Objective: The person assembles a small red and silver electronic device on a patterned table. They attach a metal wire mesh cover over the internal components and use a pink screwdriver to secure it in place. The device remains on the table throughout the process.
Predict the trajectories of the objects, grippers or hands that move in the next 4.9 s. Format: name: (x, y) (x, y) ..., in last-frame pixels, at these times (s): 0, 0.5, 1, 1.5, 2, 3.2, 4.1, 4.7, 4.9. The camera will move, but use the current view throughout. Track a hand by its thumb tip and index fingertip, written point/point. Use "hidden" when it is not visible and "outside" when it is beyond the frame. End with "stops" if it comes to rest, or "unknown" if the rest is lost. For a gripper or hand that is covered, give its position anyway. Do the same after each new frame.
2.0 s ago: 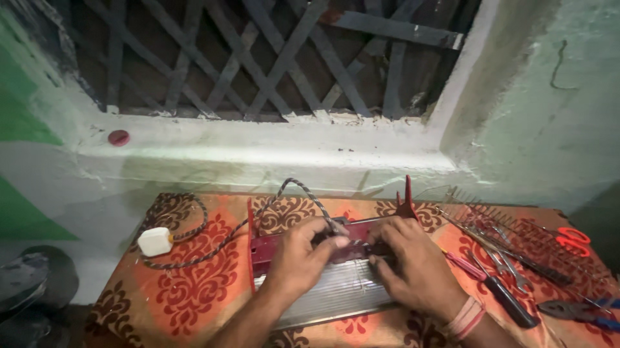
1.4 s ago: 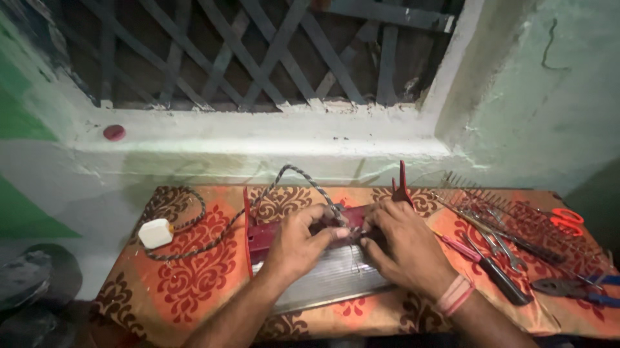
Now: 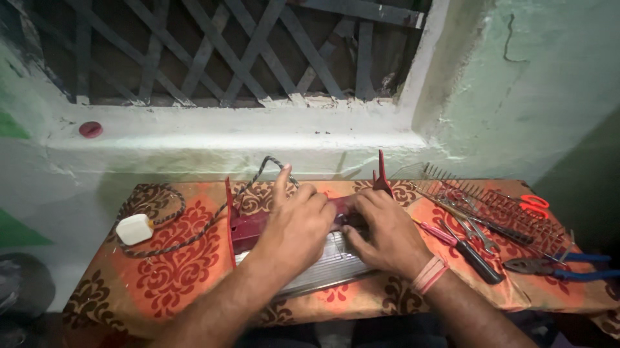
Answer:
red and silver electric heater: (308, 244) (310, 242) (313, 245) (311, 236) (321, 238) stops
braided power cord with white plug: (242, 189) (247, 188) (243, 165) stops
left hand: (327, 223)/(328, 216) (318, 216)/(327, 215) (313, 213)/(330, 202) (227, 220)/(218, 191) (233, 219)/(235, 194) (234, 220)/(236, 195) (241, 238)/(233, 190) (245, 250)/(230, 189) (247, 244)/(232, 186)
right hand: (348, 232)/(349, 207) (351, 229)/(351, 213) (351, 230)/(351, 212) (368, 210)/(373, 188) (399, 206)/(397, 188) (390, 214)/(393, 192) stops

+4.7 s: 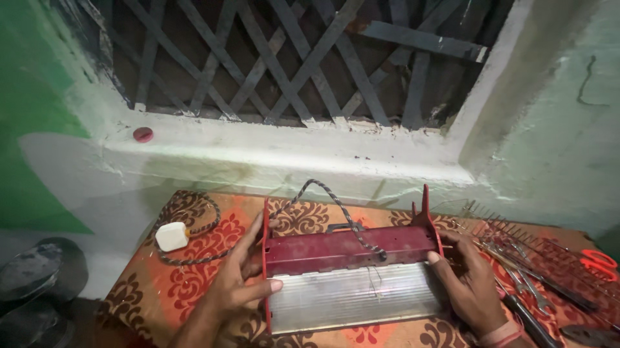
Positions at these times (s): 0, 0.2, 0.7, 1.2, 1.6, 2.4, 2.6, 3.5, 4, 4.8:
red and silver electric heater: (353, 275) (355, 277) (358, 258) (361, 244) (356, 236) (353, 229) (353, 230) (351, 229) (347, 218) (361, 192)
left hand: (276, 285)/(265, 216) (279, 278)/(268, 213) (258, 236)/(260, 209) (242, 216)/(265, 216) (247, 204)/(265, 221) (247, 218)/(268, 218) (247, 213)/(265, 208) (262, 227)/(259, 190) (259, 227)/(252, 201) (305, 264)/(315, 255)
right hand: (433, 257)/(435, 235) (434, 258)/(438, 232) (498, 258)/(452, 214) (505, 262)/(462, 210) (489, 231)/(455, 201) (482, 210)/(445, 193) (482, 211)/(445, 192) (481, 197)/(443, 183) (523, 186)/(485, 158) (405, 234)/(397, 209)

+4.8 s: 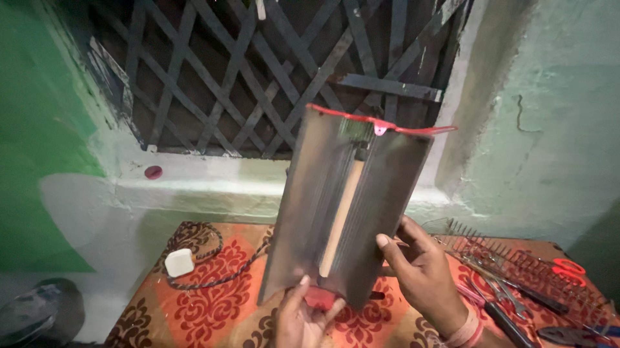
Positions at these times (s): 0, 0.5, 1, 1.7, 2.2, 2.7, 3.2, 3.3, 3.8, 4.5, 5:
red and silver electric heater: (347, 211) (344, 197) (331, 221) (345, 266) (349, 269) (353, 273) (355, 277) (354, 275) (350, 270) stops
braided power cord with white plug: (254, 257) (254, 257) (254, 257) (254, 257) (254, 257) (254, 257) (254, 257) (254, 257) (267, 219) (269, 219) (268, 206)
left hand: (301, 280)/(310, 272) (295, 322)/(297, 275) (248, 252)/(266, 227) (263, 291)/(267, 246) (264, 258)/(276, 248) (273, 257)/(283, 258) (279, 262)/(283, 247) (271, 261)/(282, 248) (259, 251)/(266, 235) (280, 225)/(280, 228) (273, 197)/(279, 204)
right hand: (382, 240)/(375, 221) (403, 214)/(402, 197) (392, 225)/(391, 206) (362, 248)/(343, 224) (369, 267)/(351, 241) (379, 284)/(364, 251) (391, 290)/(373, 263) (386, 289)/(370, 262) (381, 272)/(369, 250) (377, 270)/(369, 249) (379, 275)/(368, 247)

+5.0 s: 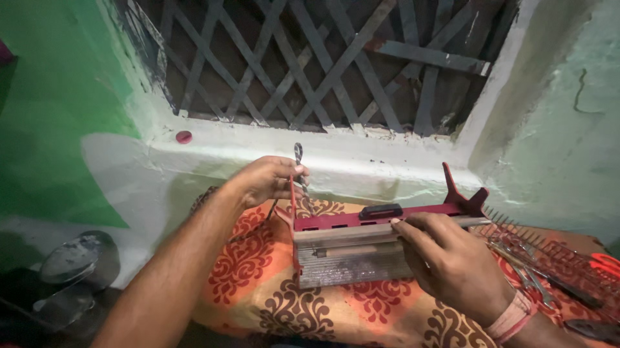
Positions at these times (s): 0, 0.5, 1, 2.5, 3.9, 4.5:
red and silver electric heater: (380, 244) (382, 244) (379, 244) (390, 195) (394, 229) (382, 234)
braided power cord with white plug: (295, 176) (290, 172) (286, 171) (297, 194) stops
left hand: (300, 168)/(306, 175) (296, 175)/(297, 174) (294, 169)/(293, 173) (333, 201)/(328, 169) (359, 231)/(362, 211) (321, 250)/(325, 234)
right hand: (409, 252)/(400, 222) (406, 250)/(398, 220) (407, 243)/(397, 217) (418, 210)/(413, 209) (404, 246)/(388, 246) (390, 253)/(377, 250)

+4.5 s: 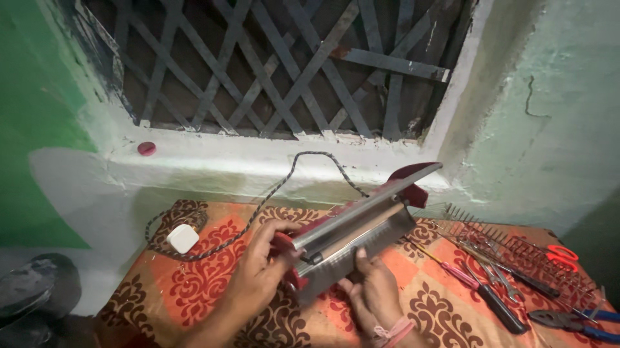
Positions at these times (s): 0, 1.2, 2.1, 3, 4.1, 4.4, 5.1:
red and silver electric heater: (354, 232) (343, 236) (350, 244) (353, 244) (353, 245) (358, 247) (360, 260)
braided power cord with white plug: (265, 200) (265, 200) (265, 200) (317, 161) (321, 160) (317, 156) (301, 171)
left hand: (293, 252)/(297, 236) (264, 221)/(276, 207) (247, 250)/(256, 222) (322, 218)/(317, 215) (342, 224)/(352, 206) (331, 222)/(335, 210) (331, 239)/(338, 219)
right hand: (363, 250)/(350, 247) (446, 250)/(459, 225) (435, 241)/(427, 202) (431, 228)/(424, 205) (438, 233)/(429, 206) (432, 234)/(429, 206) (445, 243)/(435, 217)

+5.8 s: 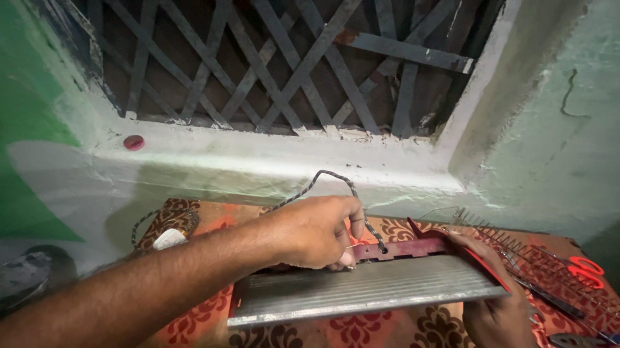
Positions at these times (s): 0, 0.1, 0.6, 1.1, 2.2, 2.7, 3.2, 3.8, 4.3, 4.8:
red and silver electric heater: (368, 280) (368, 280) (367, 278) (368, 274) (374, 262) (383, 260) (384, 260) (387, 264) (387, 267) (379, 265)
braided power cord with white plug: (303, 191) (303, 192) (305, 191) (324, 176) (320, 201) (262, 190) (222, 190) (222, 209) (222, 215) (242, 203)
left hand: (348, 261)/(353, 239) (350, 260)/(355, 238) (377, 246)/(376, 233) (369, 242)/(379, 230) (320, 212)/(314, 199) (254, 197)/(258, 190) (223, 199)/(223, 192) (219, 214)/(217, 212) (213, 220)/(212, 218) (204, 246)/(224, 217)
right hand: (468, 269)/(458, 237) (467, 267)/(458, 237) (462, 269)/(456, 236) (458, 267)/(457, 235) (462, 257)/(453, 225) (455, 254)/(454, 224) (458, 253)/(458, 223) (457, 251)/(457, 222) (459, 251)/(459, 222) (461, 263)/(453, 230)

